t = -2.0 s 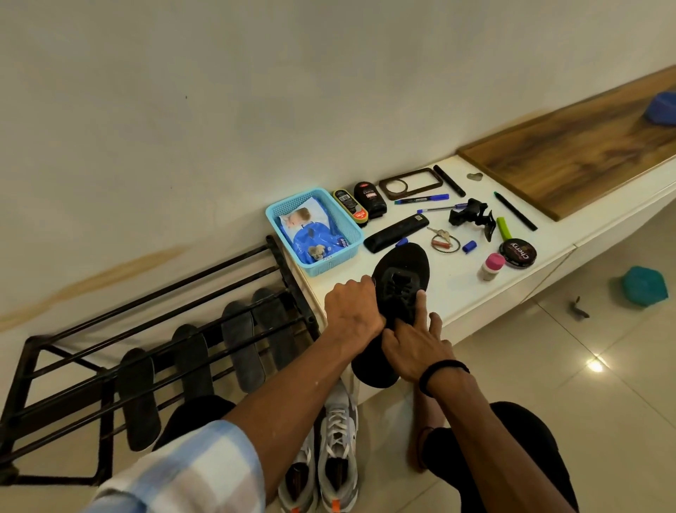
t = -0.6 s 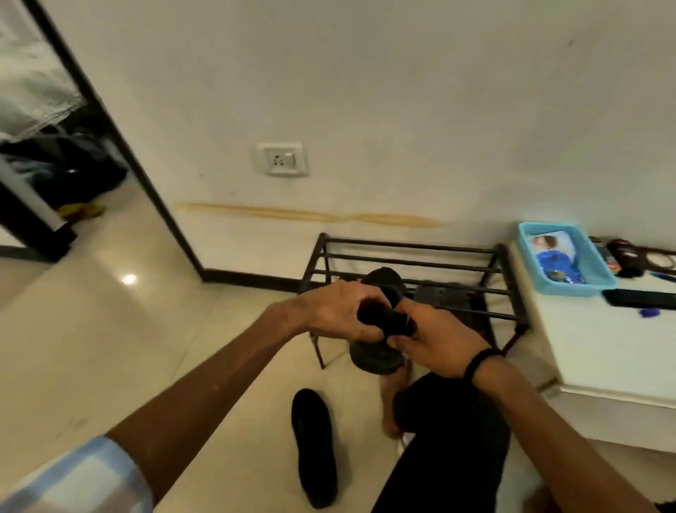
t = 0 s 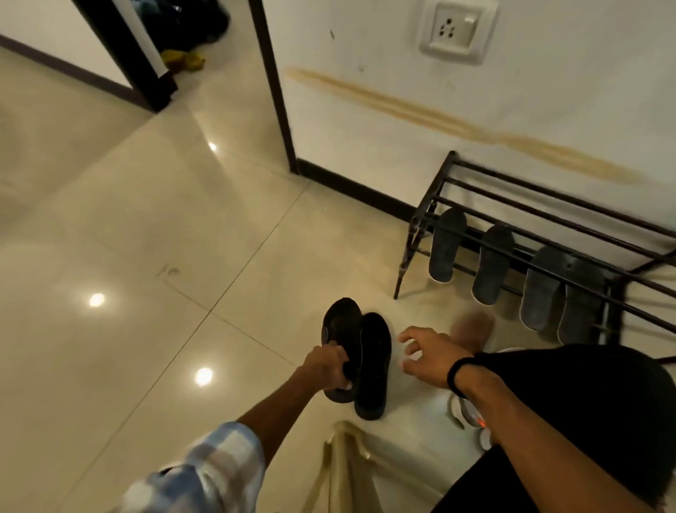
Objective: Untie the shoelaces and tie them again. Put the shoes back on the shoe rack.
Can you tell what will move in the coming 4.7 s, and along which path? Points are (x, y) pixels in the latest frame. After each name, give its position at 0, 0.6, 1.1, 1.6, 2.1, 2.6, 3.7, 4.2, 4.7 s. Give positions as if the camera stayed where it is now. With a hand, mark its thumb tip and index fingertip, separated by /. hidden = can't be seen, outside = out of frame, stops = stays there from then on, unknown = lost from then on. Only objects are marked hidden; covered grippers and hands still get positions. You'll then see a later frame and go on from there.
grey and white sneaker: (465, 407) (465, 407) (465, 407) (465, 407) (465, 407) (465, 407) (465, 407) (493, 386) (501, 386)
grey and white sneaker: (488, 434) (488, 434) (488, 434) (488, 434) (488, 434) (488, 434) (488, 434) (525, 421) (539, 421)
left hand: (352, 384)/(343, 361) (350, 394)/(345, 391) (340, 384)/(337, 385) (334, 387)/(332, 383) (351, 349)/(336, 348) (335, 383)/(335, 382) (622, 353)/(605, 336) (498, 449)/(496, 436) (516, 422)/(509, 418)
right hand: (400, 366)/(397, 341) (392, 362)/(393, 350) (386, 350)/(387, 337) (374, 343)/(374, 328) (382, 338)/(383, 326) (376, 324)/(376, 313) (627, 361)/(627, 358) (512, 465)/(515, 446) (535, 454)/(532, 441)

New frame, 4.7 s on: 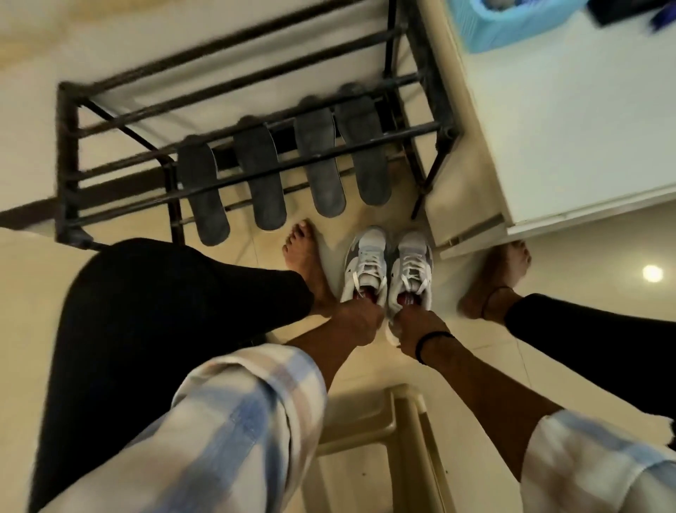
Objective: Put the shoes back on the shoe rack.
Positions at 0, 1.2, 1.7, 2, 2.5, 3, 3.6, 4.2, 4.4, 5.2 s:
black shoe: hidden hidden hidden hidden hidden (135, 419) (161, 395) (126, 411) (110, 422) outside
black shoe: (196, 382) (196, 382) (196, 382) (196, 382) (196, 382) (196, 382) (202, 363) (179, 371) (151, 387) outside
grey and white sneaker: (365, 277) (279, 87) (310, 76) (312, 77) (324, 115) stops
grey and white sneaker: (411, 280) (404, 89) (400, 57) (399, 56) (406, 69) stops
left hand: (368, 325)/(367, 321) (262, 182)/(288, 139) (310, 187)/(327, 126) (326, 174)/(343, 122) (105, 320)/(107, 310) (241, 438)/(225, 404) (247, 416)/(246, 393) (181, 425)/(166, 384) (148, 443)/(117, 389) outside
right hand: (400, 337)/(398, 321) (390, 175)/(401, 151) (394, 141)/(391, 116) (383, 133)/(386, 110) (70, 338)/(93, 320) (199, 456)/(201, 440) (229, 416)/(227, 405) (184, 408)/(180, 398) (155, 420)/(145, 417) unknown

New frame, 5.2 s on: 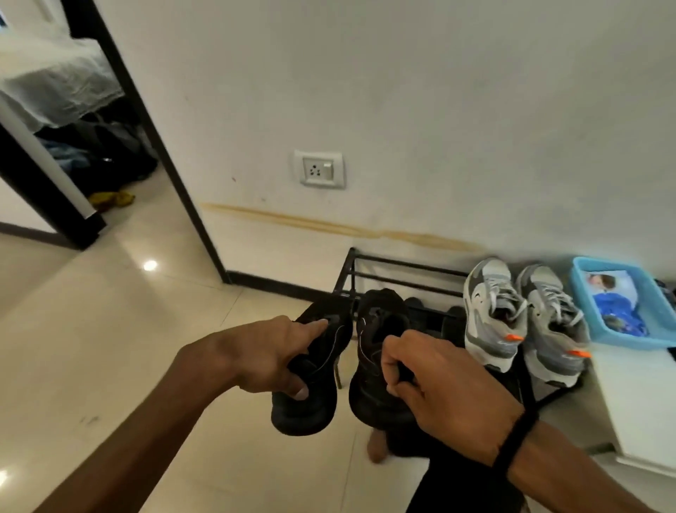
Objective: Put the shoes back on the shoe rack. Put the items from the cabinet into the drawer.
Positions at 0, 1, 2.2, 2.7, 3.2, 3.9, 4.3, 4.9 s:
black shoe: (313, 365) (379, 281) (395, 252) (395, 252) hidden hidden hidden hidden
black shoe: (380, 358) (428, 288) (439, 274) (439, 274) hidden hidden hidden hidden
left hand: (306, 390)/(329, 315) (379, 308)/(398, 273) outside outside unknown
right hand: (393, 385)/(391, 382) (441, 315)/(433, 313) outside outside unknown

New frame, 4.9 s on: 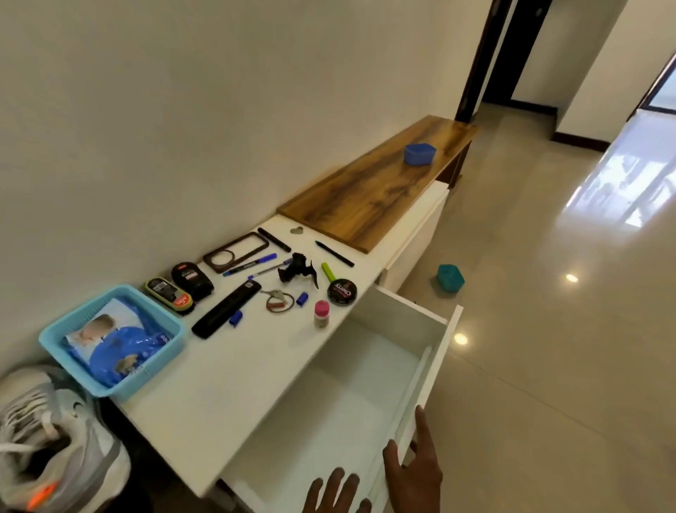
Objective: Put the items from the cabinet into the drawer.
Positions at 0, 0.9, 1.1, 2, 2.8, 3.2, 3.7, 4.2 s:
small pink-capped bottle: (321, 313) (321, 313) (321, 313) (324, 340) hidden hidden (268, 485) (268, 485)
round black shoe polish tin: (342, 292) (342, 292) (342, 292) (340, 306) (297, 445) stops
black remote control: (226, 309) (226, 309) (226, 309) (226, 309) (226, 309) (226, 309) (226, 309) (234, 296)

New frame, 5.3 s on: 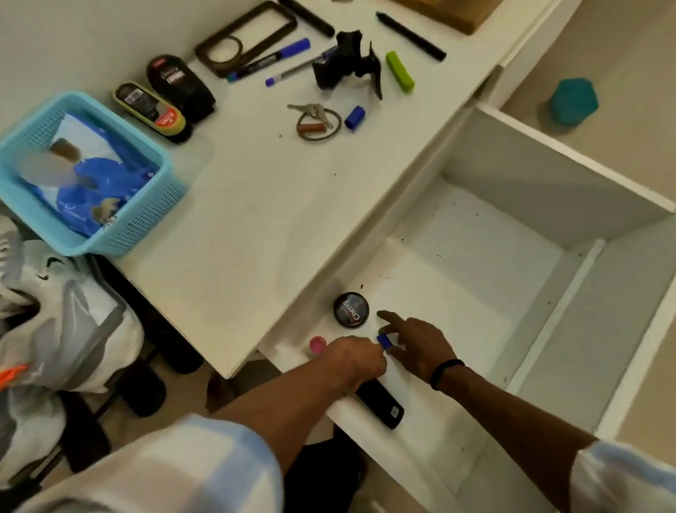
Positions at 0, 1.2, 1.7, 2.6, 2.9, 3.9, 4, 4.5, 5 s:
black remote control: (374, 397) (345, 363) stops
small blue cap: (355, 117) (359, 111) (363, 112) (434, 334) (411, 333) (405, 326) stops
bunch of keys: (312, 111) (316, 105) (309, 93) (416, 349) hidden hidden hidden hidden hidden
yellow-edged shoe shine sponge: (151, 111) (151, 111) (151, 111) (151, 111) (151, 111) (151, 111) (155, 107) (189, 109) (196, 94)
black shoe shine sponge: (181, 88) (181, 88) (181, 88) (181, 88) (181, 88) (181, 88) (181, 88) (179, 67) (204, 51)
left hand: (366, 369)/(372, 356) (308, 103)/(317, 90) (296, 74)/(297, 72) (425, 332)/(419, 333) (378, 354)/(364, 350) (173, 97)/(134, 50) (165, 117)/(130, 61) (212, 127)/(169, 85) (214, 112)/(176, 69)
right hand: (386, 347)/(380, 311) (349, 119)/(355, 95) (353, 123)/(363, 92) (435, 353)/(438, 315) (414, 344)/(413, 309) (229, 143)/(230, 107) (189, 109)/(190, 76) (172, 85)/(188, 58) (192, 59)/(222, 41)

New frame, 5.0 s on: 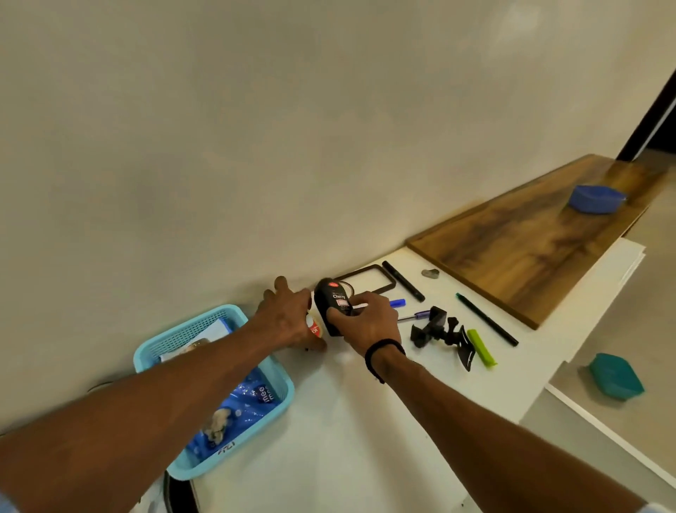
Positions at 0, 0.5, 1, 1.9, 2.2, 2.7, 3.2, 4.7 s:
yellow-edged shoe shine sponge: (313, 327) (400, 404) outside outside outside stops
black shoe shine sponge: (334, 305) (422, 361) outside outside stops
black phone mount clip: (443, 334) (443, 334) (443, 334) (443, 334) (443, 334) (444, 328) (534, 428) outside
small brown cylinder: (407, 380) (407, 380) (407, 380) (407, 380) (408, 381) (409, 382) (505, 475) hidden
left hand: (327, 349)/(306, 307) (441, 463)/(403, 374) outside outside (481, 406)/(450, 374) (416, 379)/(404, 366) (506, 477)/(500, 467) (460, 400)/(430, 348)
right hand: (329, 313)/(349, 302) (424, 373)/(446, 354) outside (526, 497)/(528, 482) (472, 354)/(489, 352) (471, 349)/(472, 362) (571, 456)/(572, 459) (494, 362)/(508, 350)

